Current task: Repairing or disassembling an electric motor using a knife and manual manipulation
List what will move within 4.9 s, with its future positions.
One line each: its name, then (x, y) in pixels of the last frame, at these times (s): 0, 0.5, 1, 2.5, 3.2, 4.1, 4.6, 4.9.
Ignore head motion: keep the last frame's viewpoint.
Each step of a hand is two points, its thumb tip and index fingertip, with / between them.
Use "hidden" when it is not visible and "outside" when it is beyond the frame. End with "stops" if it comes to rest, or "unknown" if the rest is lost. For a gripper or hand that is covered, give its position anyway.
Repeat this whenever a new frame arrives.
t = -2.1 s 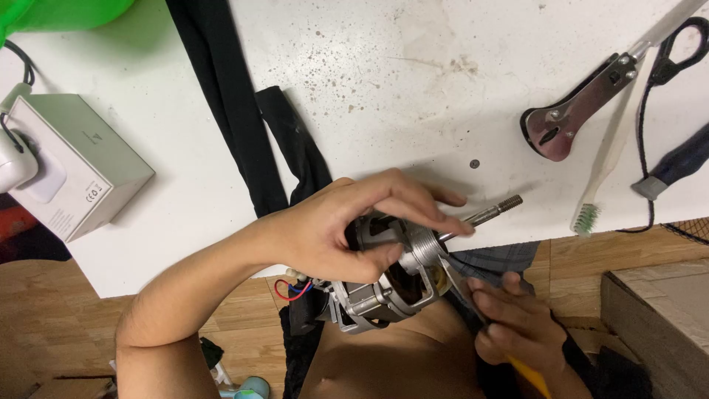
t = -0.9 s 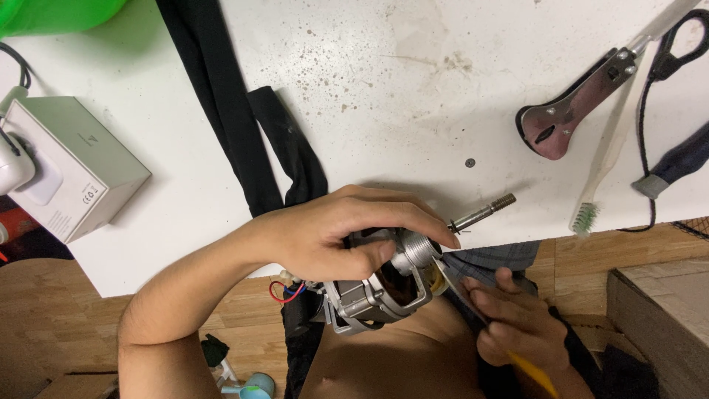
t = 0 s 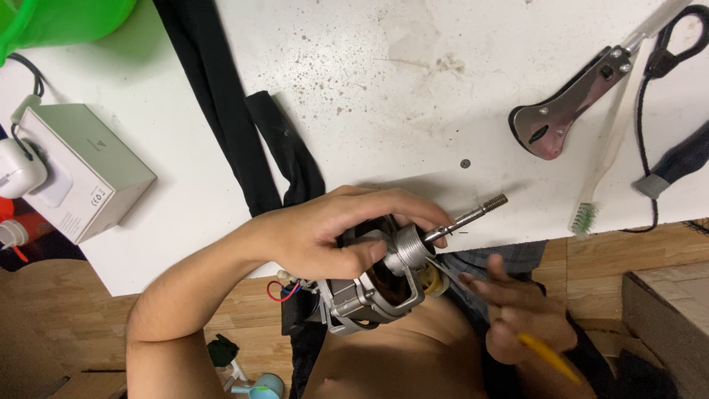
yellow-handled knife: (504, 321) (496, 318) (515, 320) (483, 332) (487, 334) (517, 321) (525, 331) (584, 279)
left hand: (384, 243)/(440, 223) (380, 242)/(441, 222) (378, 243)/(441, 224) (378, 244)/(438, 228) (380, 247)/(440, 230) (381, 242)/(440, 227) (383, 242)/(440, 223) (386, 223)/(437, 205)
right hand: (505, 332)/(509, 319) (495, 333)/(498, 317) (509, 308)/(495, 296) (491, 342)/(492, 333) (495, 346)/(502, 327) (514, 304)/(528, 308) (539, 306)/(549, 327) (600, 290)/(619, 283)

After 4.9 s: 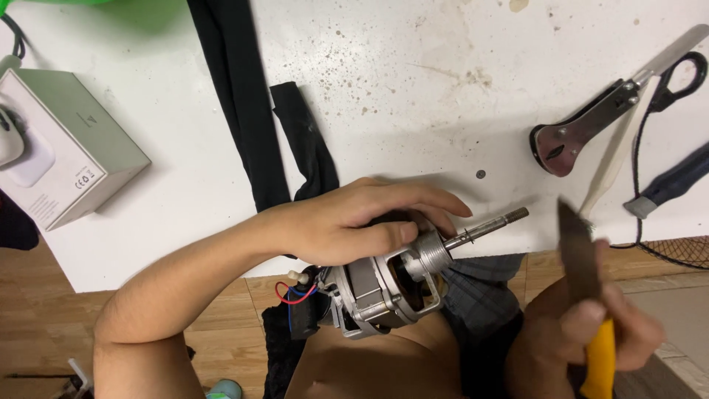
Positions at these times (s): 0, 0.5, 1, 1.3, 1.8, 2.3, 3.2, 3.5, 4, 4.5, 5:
yellow-handled knife: (586, 290) (585, 169) (605, 188) stops
white toothbrush with green bristles: (615, 155) (615, 155) (615, 155) (615, 155) (681, 158) outside (500, 183) (522, 147) (536, 168) (623, 251) (620, 300)
left hand: (416, 228)/(464, 213) (415, 193)/(407, 185) (406, 173)/(374, 217) (401, 172)/(380, 202) (400, 170)/(381, 206) (358, 141)/(435, 160) (304, 85)/(351, 167) (314, 91)/(351, 168) (399, 187)/(396, 153) (408, 205)/(413, 198) (395, 219)/(406, 227)
right hand: (595, 300)/(607, 295) (537, 154)/(537, 142) (700, 178)/outside (620, 212)/(633, 206) (627, 230)/(631, 236) outside/(704, 298) (515, 225)/(498, 200) (507, 209)/(522, 181) (536, 208)/(557, 175) (583, 260)/(615, 235) (546, 269)/(538, 241)

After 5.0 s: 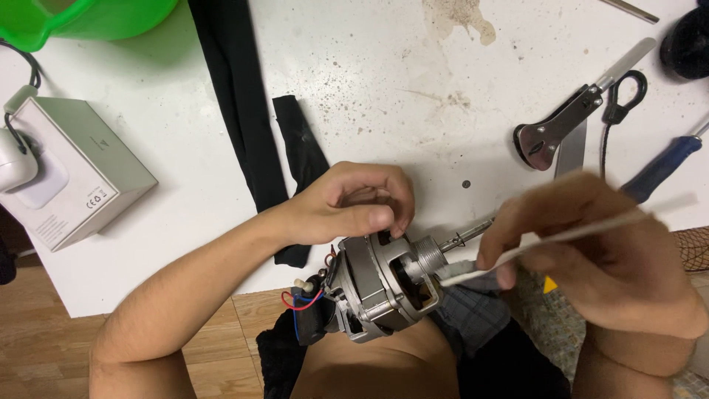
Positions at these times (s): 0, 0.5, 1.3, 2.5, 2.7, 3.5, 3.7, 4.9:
yellow-handled knife: (568, 170) (568, 170) (568, 170) (568, 170) (568, 170) (568, 170) (568, 170) (571, 265)
white toothbrush with green bristles: (565, 235) (433, 217) (498, 159) (442, 181) (459, 122) (545, 100) (525, 133) (480, 114)
left hand: (389, 215)/(399, 226) (373, 298)/(368, 239) (374, 289)/(365, 233) (372, 288)/(369, 241) (371, 289)/(370, 240) (371, 286)/(370, 239) stops
right hand: (522, 249)/(514, 227) (413, 234)/(419, 229) (440, 210)/(456, 213) (414, 161)/(431, 170) (421, 138)/(430, 148) (507, 92)/(534, 94) (494, 127)/(496, 115) (562, 289)/(575, 285)

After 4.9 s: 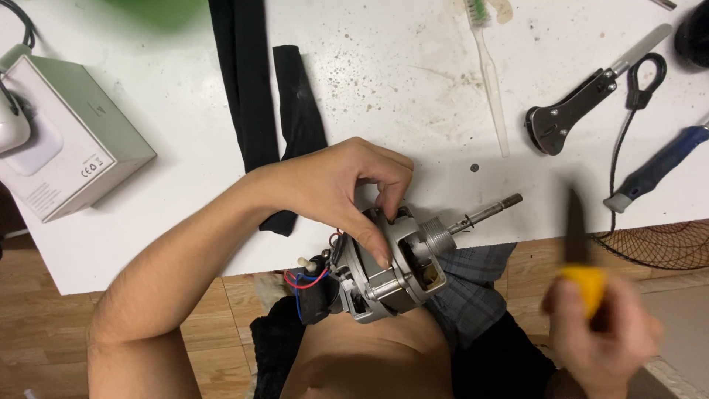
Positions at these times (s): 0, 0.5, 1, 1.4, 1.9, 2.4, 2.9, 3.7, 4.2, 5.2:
yellow-handled knife: (577, 255) (501, 245) (507, 244) (508, 253) (484, 241) (492, 252) (481, 222) (476, 215) (477, 212) (494, 201)
black cloth sleeve: (257, 102) (257, 102) (267, 126) (444, 109) (440, 136) (411, 112) (409, 138) (411, 139) (414, 144) (422, 149)
left hand: (384, 265)/(379, 220) (326, 216)/(317, 174) (294, 184)/(290, 168) (426, 135)/(435, 127) (448, 152)/(434, 155) (412, 112)/(412, 132) (425, 115)/(432, 105) (426, 98)/(423, 84) (431, 105)/(430, 104) (466, 150)/(462, 159)
right hand: (568, 279)/(581, 275) (505, 272)/(493, 273) (505, 268)/(497, 266) (494, 273)/(483, 270) (474, 260)/(473, 260) (484, 268)/(468, 265) (473, 238)/(459, 237) (467, 231)/(459, 235) (466, 229)/(458, 235) (477, 214)/(477, 240)

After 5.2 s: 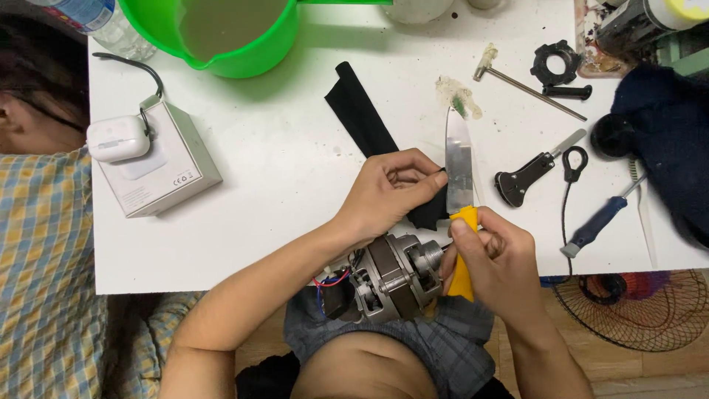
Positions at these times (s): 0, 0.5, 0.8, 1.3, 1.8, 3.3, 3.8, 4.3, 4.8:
yellow-handled knife: (461, 199) (466, 193) (466, 191) (482, 195) (480, 206) (466, 248) (468, 247) (466, 250) (459, 252)
black cloth sleeve: (415, 177) (425, 212) (429, 219) (432, 208) (433, 209) (383, 141) stops
left hand: (445, 178)/(442, 186) (452, 190)/(442, 197) (452, 196)/(441, 203) (442, 188)/(448, 187) (437, 189)/(446, 186) (455, 246)/(458, 246) (453, 244)/(460, 247) (455, 246)/(454, 253) (459, 249)/(451, 245)
right hand: (453, 224)/(454, 247) (459, 212)/(454, 238) (460, 210)/(450, 229) (482, 213)/(466, 234) (478, 227)/(464, 247) (464, 273)/(451, 274) (475, 275)/(460, 292) (482, 276)/(463, 298) (478, 278)/(449, 266)

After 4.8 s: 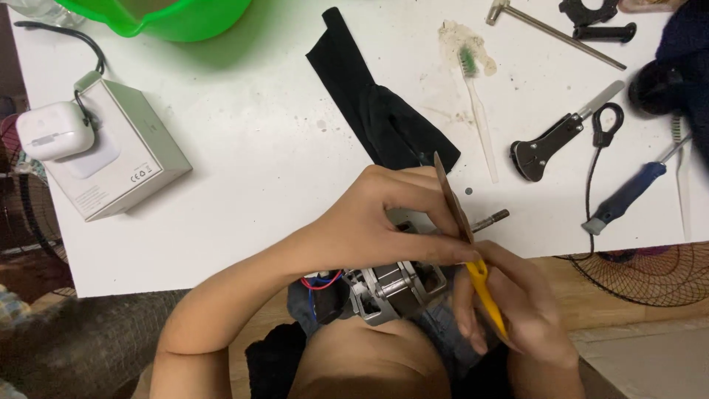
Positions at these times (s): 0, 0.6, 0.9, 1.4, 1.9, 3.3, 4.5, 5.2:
yellow-handled knife: (470, 244) (500, 284) (498, 299) (498, 327) (477, 319) (462, 303) (468, 318) (480, 305)
metal electric motor: (388, 275) (383, 251) (383, 251) (384, 240) (381, 244) (383, 242) (388, 244) (382, 244)
left hand: (472, 258)/(462, 251) (473, 231)/(486, 235) (464, 260)/(483, 265) (419, 247)/(466, 207) (427, 221)/(458, 214) (415, 235)/(439, 219) (417, 233)/(439, 216) (415, 234)/(437, 212)
right hand: (492, 275)/(458, 259) (527, 343)/(552, 312) (526, 327)/(544, 302) (503, 338)/(506, 319) (474, 322)/(469, 319) (450, 285)/(450, 262) (451, 292)/(452, 267) (468, 304)/(464, 287)

